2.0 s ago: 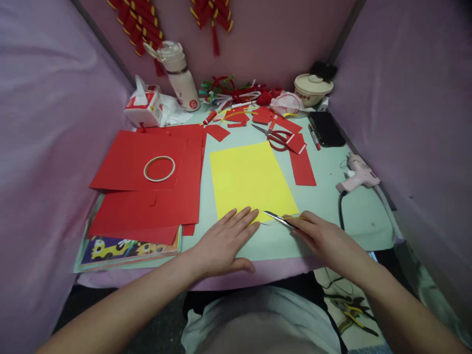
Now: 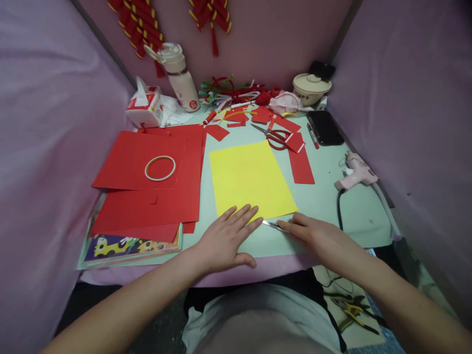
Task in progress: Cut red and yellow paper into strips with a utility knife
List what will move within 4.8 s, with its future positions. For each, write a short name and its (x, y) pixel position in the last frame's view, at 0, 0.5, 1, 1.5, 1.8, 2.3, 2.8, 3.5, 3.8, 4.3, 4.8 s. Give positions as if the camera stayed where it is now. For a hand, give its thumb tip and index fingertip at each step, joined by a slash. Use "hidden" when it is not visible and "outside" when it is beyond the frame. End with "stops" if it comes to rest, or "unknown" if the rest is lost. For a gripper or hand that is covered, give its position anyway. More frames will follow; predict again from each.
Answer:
yellow paper sheet: (251, 180) (250, 180) (251, 189) (251, 192) (251, 192) (250, 196) (250, 194) (249, 195) stops
slim utility knife: (279, 227) (276, 224) (278, 232) (274, 232) (275, 234) (273, 236) (269, 233) (268, 233) (269, 234) (269, 234) (262, 232)
left hand: (258, 269)/(261, 219) (251, 270)/(254, 219) (256, 283)/(257, 228) (253, 277)/(255, 227) (252, 276)/(254, 226) (250, 279)/(251, 226) (244, 281)/(245, 228) unknown
right hand: (295, 237)/(275, 224) (290, 230)/(273, 221) (293, 239)/(274, 228) (285, 239)/(270, 228) (287, 242)/(272, 232) (288, 243)/(273, 232) (279, 240)/(264, 229) (282, 241)/(266, 230) (282, 242)/(266, 231) (282, 241)/(266, 231) (275, 241)/(258, 230)

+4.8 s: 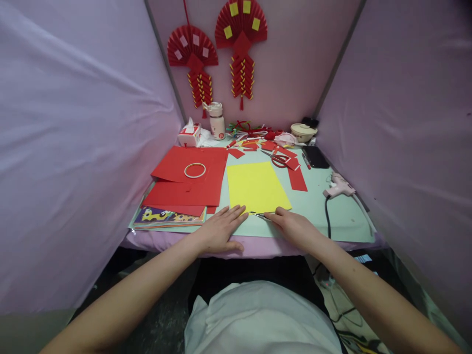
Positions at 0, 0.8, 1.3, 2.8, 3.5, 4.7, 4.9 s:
left hand: (245, 251)/(249, 215) (244, 252)/(247, 215) (241, 253)/(243, 216) (246, 255)/(247, 218) (248, 250)/(252, 217) (251, 226)/(262, 211) (250, 220)/(262, 209)

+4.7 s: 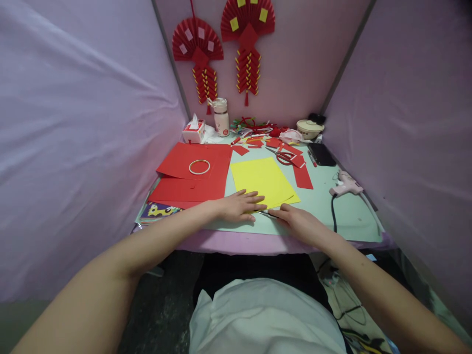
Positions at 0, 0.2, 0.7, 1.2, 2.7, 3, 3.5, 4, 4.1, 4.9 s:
left hand: (256, 222)/(267, 208) (255, 217)/(267, 206) (256, 217)/(267, 209) (254, 215)/(266, 211) (254, 216)/(268, 208) (254, 216)/(267, 210) (254, 217)/(267, 211) (254, 217)/(267, 210) (254, 217)/(266, 210) (248, 217)/(262, 212)

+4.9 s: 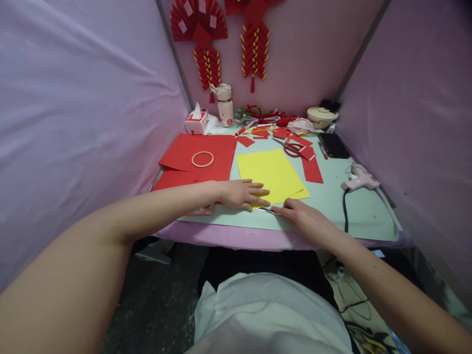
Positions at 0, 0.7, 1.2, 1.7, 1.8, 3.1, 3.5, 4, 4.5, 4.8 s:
slim utility knife: (273, 210) (273, 211) (271, 212) (269, 212) (267, 212) (262, 215) (286, 213) (311, 176) (306, 166) (313, 125)
thin yellow paper strip: hidden hidden hidden hidden hidden hidden (287, 195) (294, 187) (287, 183) (288, 143)
left hand: (252, 212)/(267, 206) (253, 213)/(268, 207) (251, 211)/(263, 202) (252, 209)/(263, 201) (251, 210)/(262, 202) (253, 205)/(264, 202) (258, 210)/(267, 204) (262, 202)/(261, 199) (265, 200)/(266, 188) (274, 179)/(274, 177)
right hand: (282, 215)/(271, 211) (283, 215)/(271, 209) (278, 215)/(272, 213) (277, 217)/(267, 213) (275, 216)/(267, 213) (273, 219)/(262, 216) (302, 221)/(287, 212) (306, 182)/(305, 181) (298, 173)/(299, 176) (298, 136)/(301, 138)

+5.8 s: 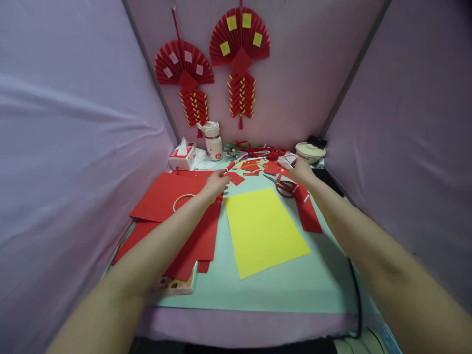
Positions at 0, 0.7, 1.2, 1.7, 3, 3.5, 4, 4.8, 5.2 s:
slim utility knife: (288, 164) (306, 188) stops
left hand: (233, 180)/(228, 172) (257, 280)/(258, 263) (255, 293)/(256, 291) (255, 289)/(254, 290) (269, 281)/(266, 287) (289, 284)/(289, 283) (286, 278)/(288, 283) (299, 278)/(289, 279) (298, 278)/(287, 278)
right hand: (283, 168)/(285, 169) (290, 230)/(285, 221) (294, 293)/(290, 291) (288, 282)/(288, 286) (289, 278)/(293, 285) (318, 286)/(313, 284) (312, 280)/(312, 281) (312, 279)/(316, 284) (315, 279)/(317, 281)

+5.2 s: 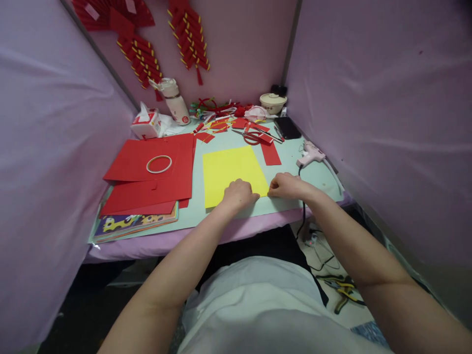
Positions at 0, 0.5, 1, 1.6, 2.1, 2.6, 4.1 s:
right hand: (270, 193)/(272, 195) (271, 194)/(272, 194) (281, 187)/(276, 186) (268, 206)/(266, 191) (270, 206)/(266, 191) (270, 206)/(266, 190) (282, 200)/(275, 185)

